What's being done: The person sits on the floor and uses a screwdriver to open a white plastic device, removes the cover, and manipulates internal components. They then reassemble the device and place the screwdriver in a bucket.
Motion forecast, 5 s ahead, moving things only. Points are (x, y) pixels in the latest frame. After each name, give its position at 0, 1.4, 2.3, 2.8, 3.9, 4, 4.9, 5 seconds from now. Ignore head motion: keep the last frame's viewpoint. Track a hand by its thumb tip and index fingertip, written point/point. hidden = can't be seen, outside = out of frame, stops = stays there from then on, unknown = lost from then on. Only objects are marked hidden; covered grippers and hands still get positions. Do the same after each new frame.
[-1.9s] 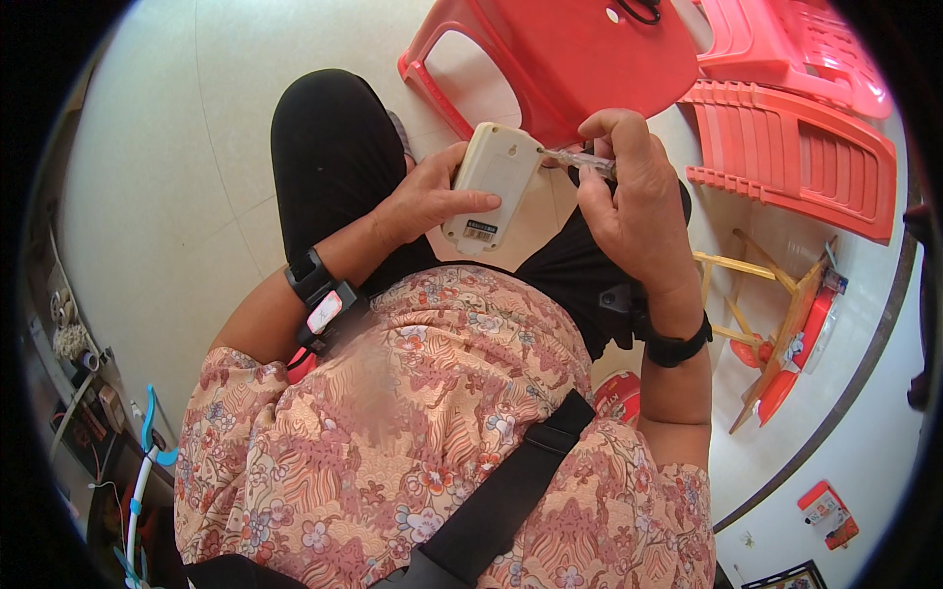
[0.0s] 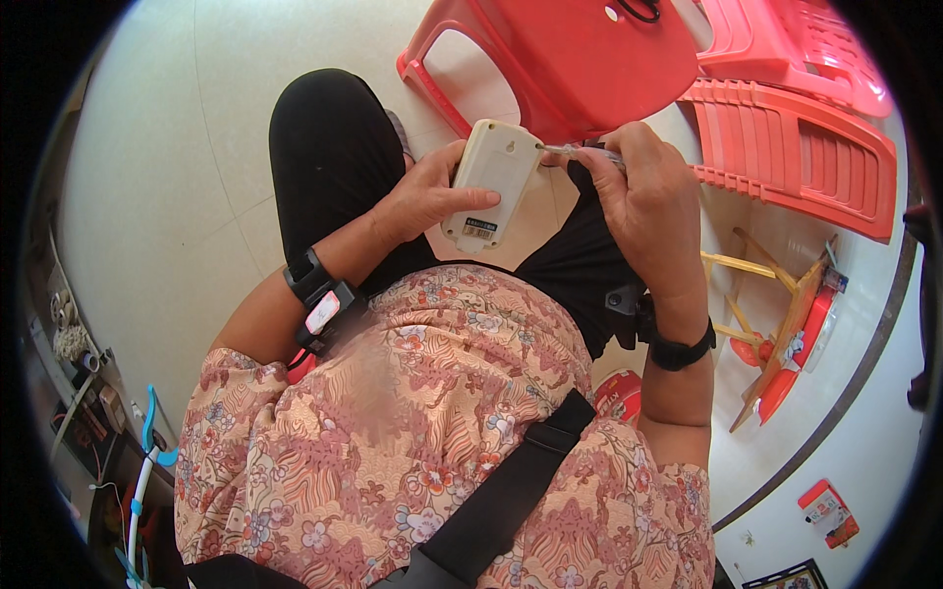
white plastic device: (491, 184) (492, 186) (489, 189) (486, 185) (482, 177) (482, 174) (475, 163) (480, 166)
clear-handled screwdriver: (586, 155) (583, 155) (581, 160) (577, 155) (568, 165) (569, 167) (563, 165) (582, 160)
left hand: (501, 199)/(506, 158) (501, 200)/(508, 159) (500, 203)/(505, 164) (497, 197)/(500, 160) (490, 191)/(485, 145) (488, 191)/(479, 144) (484, 176)/(476, 139) (486, 176)/(485, 139)
right hand: (579, 155)/(618, 158) (580, 158)/(613, 160) (572, 164)/(603, 159) (562, 162)/(601, 161) (567, 179)/(592, 176) (565, 178)/(591, 178) (574, 187)/(591, 198) (556, 179)/(574, 193)

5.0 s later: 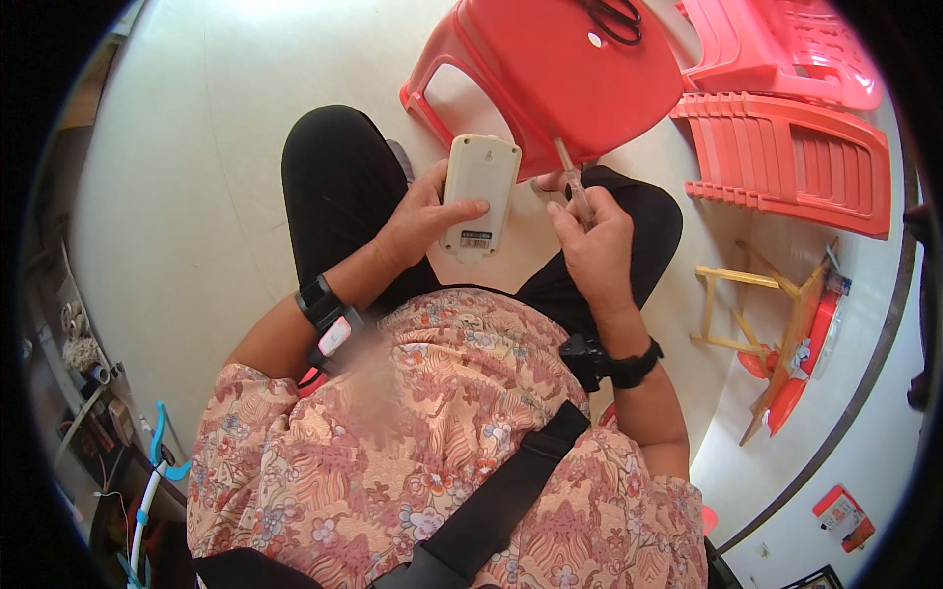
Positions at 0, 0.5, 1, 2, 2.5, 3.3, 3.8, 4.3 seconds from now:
white plastic device: (479, 194) (475, 194) (521, 161) (520, 193) (508, 184) (479, 188) stops
clear-handled screwdriver: (575, 184) (577, 169) (589, 131) (576, 151) (583, 157) (599, 220) (574, 251) (549, 254)
left hand: (484, 203)/(483, 168) (484, 205)/(506, 167) (515, 176)/(519, 130) (521, 207)/(521, 144) (471, 169)/(500, 148) (480, 176)/(494, 165) (492, 188)/(497, 160) (498, 192)/(497, 158)
right hand: (550, 204)/(568, 217) (570, 190)/(559, 169) (491, 200)/(555, 135) (511, 225)/(545, 153) (510, 241)/(549, 156) (583, 232)/(586, 201) (557, 256)/(571, 237) (532, 261)/(543, 241)

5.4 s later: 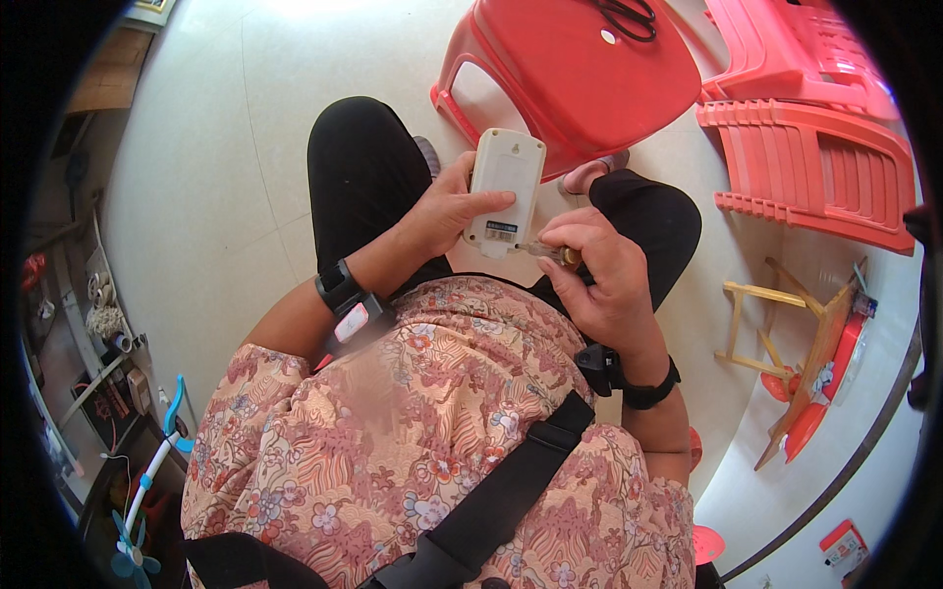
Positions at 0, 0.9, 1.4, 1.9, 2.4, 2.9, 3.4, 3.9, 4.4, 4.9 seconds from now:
white plastic device: (504, 190) (500, 192) (512, 196) (509, 206) (509, 207) (510, 208) (509, 210) (508, 209) (509, 201) (511, 195)
clear-handled screwdriver: (550, 252) (544, 244) (551, 269) (604, 211) (630, 206) (623, 206) (608, 209) (594, 211) (608, 205) (621, 200)
left hand: (516, 192)/(513, 160) (512, 196)/(507, 164) (520, 203)/(520, 159) (515, 216)/(521, 158) (522, 213)/(525, 163) (525, 214)/(525, 162) (525, 216)/(522, 164) (525, 219)/(520, 167) (522, 211)/(512, 160) (525, 198)/(518, 152)
right hand: (537, 265)/(557, 239) (538, 254)/(566, 230) (541, 270)/(564, 258) (622, 218)/(636, 206) (636, 213)/(660, 205) (621, 211)/(644, 205) (600, 220)/(619, 204) (592, 225)/(611, 209) (598, 199)/(621, 212) (619, 195)/(641, 220)

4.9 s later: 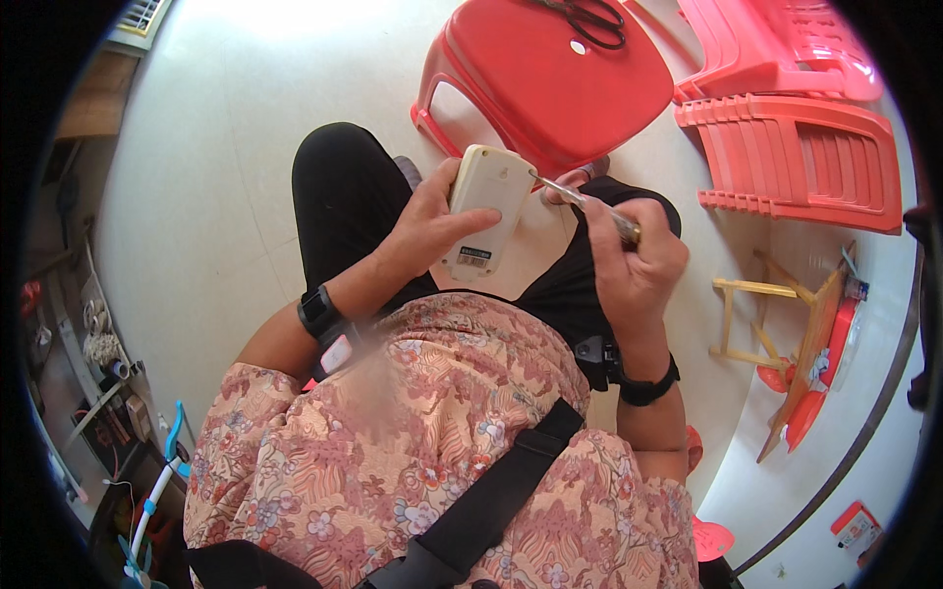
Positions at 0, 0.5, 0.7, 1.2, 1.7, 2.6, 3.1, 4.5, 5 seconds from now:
white plastic device: (486, 211) (483, 214) (484, 202) (486, 196) (465, 181) (517, 175) (517, 199) (405, 173) (462, 213)
clear-handled screwdriver: (589, 208) (581, 213) (595, 215) (551, 261) (564, 271) hidden hidden (608, 134) (530, 153)
left hand: (499, 213)/(491, 168) (487, 210)/(494, 168) (479, 193)/(492, 161) (489, 184)/(492, 160) (459, 164)/(476, 138) (484, 165)/(503, 126) (496, 209)/(513, 133) (366, 149)/(438, 144) (429, 201)/(508, 174)
right hand: (587, 203)/(611, 225) (588, 222)/(612, 226) (602, 225)/(630, 227) (551, 267)/(574, 257) (571, 274)/(590, 262) (488, 225)/(540, 190) (505, 250)/(534, 188) (627, 72)/(613, 68) (531, 115)/(518, 107)

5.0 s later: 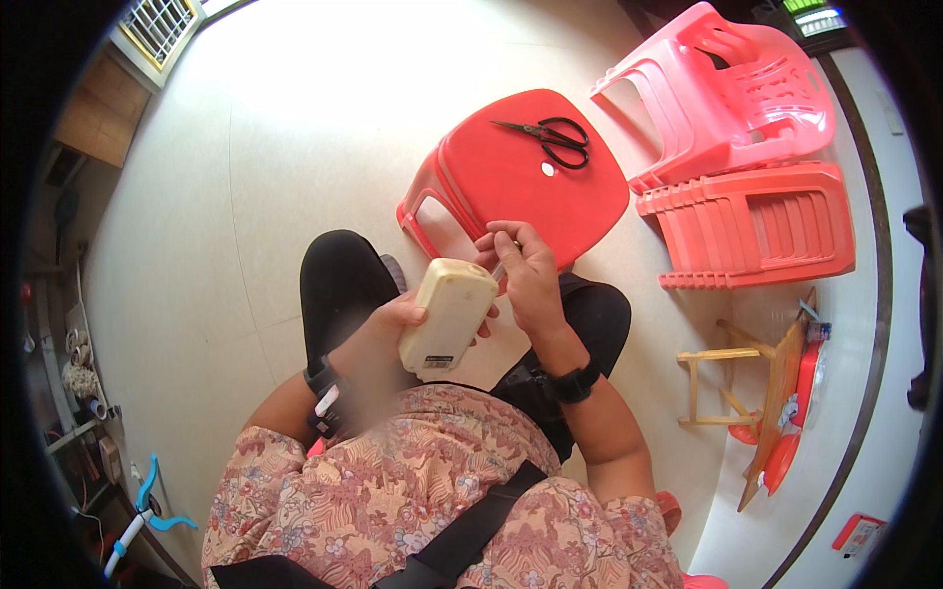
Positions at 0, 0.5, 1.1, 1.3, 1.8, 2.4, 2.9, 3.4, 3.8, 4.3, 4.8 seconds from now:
white plastic device: (446, 317) (384, 266) (326, 265) (345, 255) (358, 306) (295, 292) (323, 160) (638, 177) (790, 306) (780, 433) (761, 504)
clear-handled screwdriver: (501, 265) (410, 339) (381, 239) (395, 257) (412, 298) (369, 283) (403, 187) (658, 245) (773, 351) (764, 461) (745, 526)
black-handled scissors: (548, 137) (548, 137) (548, 137) (548, 137) (548, 137) (549, 142) (585, 275) (637, 452) (664, 516) (622, 567) outside
left hand: (422, 307)/(483, 283) (364, 258)/(406, 231) (289, 268)/(345, 247) (304, 252)/(368, 256) (331, 283)/(365, 295) (277, 255)/(326, 292) (326, 110)/(357, 169) (672, 118)/(631, 184) (813, 295)/(769, 318) (791, 434)/(763, 448) (771, 499)/(752, 511)
right hand: (502, 233)/(492, 226) (566, 317)/(580, 299) (565, 392)/(568, 367) (579, 390)/(575, 370) (577, 389)/(575, 374) (530, 178)/(533, 169) (552, 284)/(554, 298) (599, 447)/(597, 454) (638, 500)/(620, 508) (601, 554)/(581, 562) (582, 583)/(554, 586)

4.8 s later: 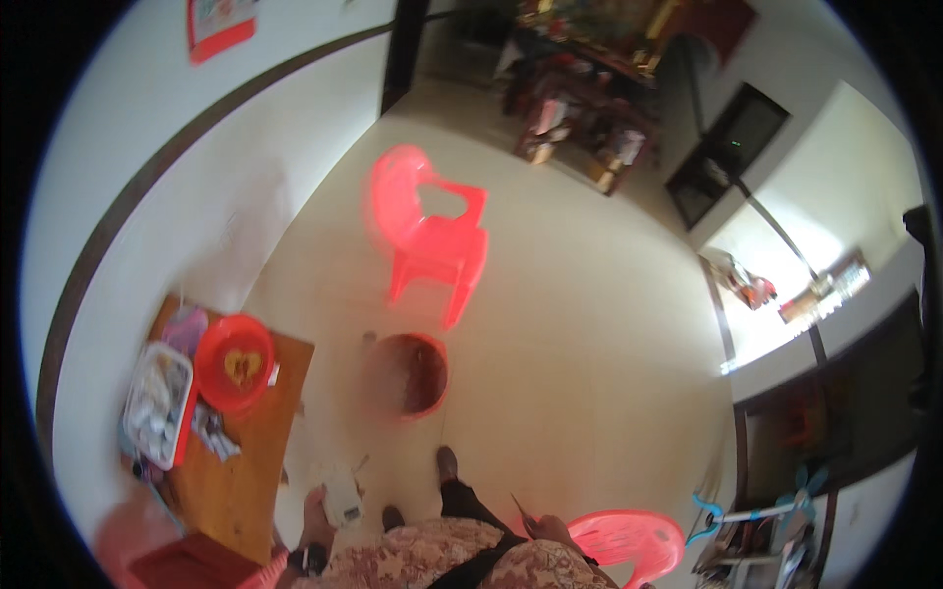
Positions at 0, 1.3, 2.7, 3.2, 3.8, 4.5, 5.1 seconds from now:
white plastic device: (342, 498) (273, 434) (504, 208) (517, 162) (506, 128) (493, 84) (494, 68)
clear-handled screwdriver: (361, 465) (288, 402) (519, 201) (525, 158) (510, 127) hidden hidden
black-handled scissors: (526, 518) (398, 388) (582, 267) (578, 206) (559, 132) (556, 80) (564, 73)
left hand: (322, 484)/(346, 476) (251, 430)/(280, 420) (497, 198)/(508, 210) (508, 153)/(518, 164) (501, 121)/(507, 132) (488, 77)/(492, 85) (490, 62)/(494, 70)
right hand: (522, 518)/(537, 527) (403, 389)/(411, 380) (591, 275)/(590, 274) (585, 213)/(584, 212) (567, 138)/(565, 138) (562, 86)/(562, 82) (567, 77)/(568, 75)

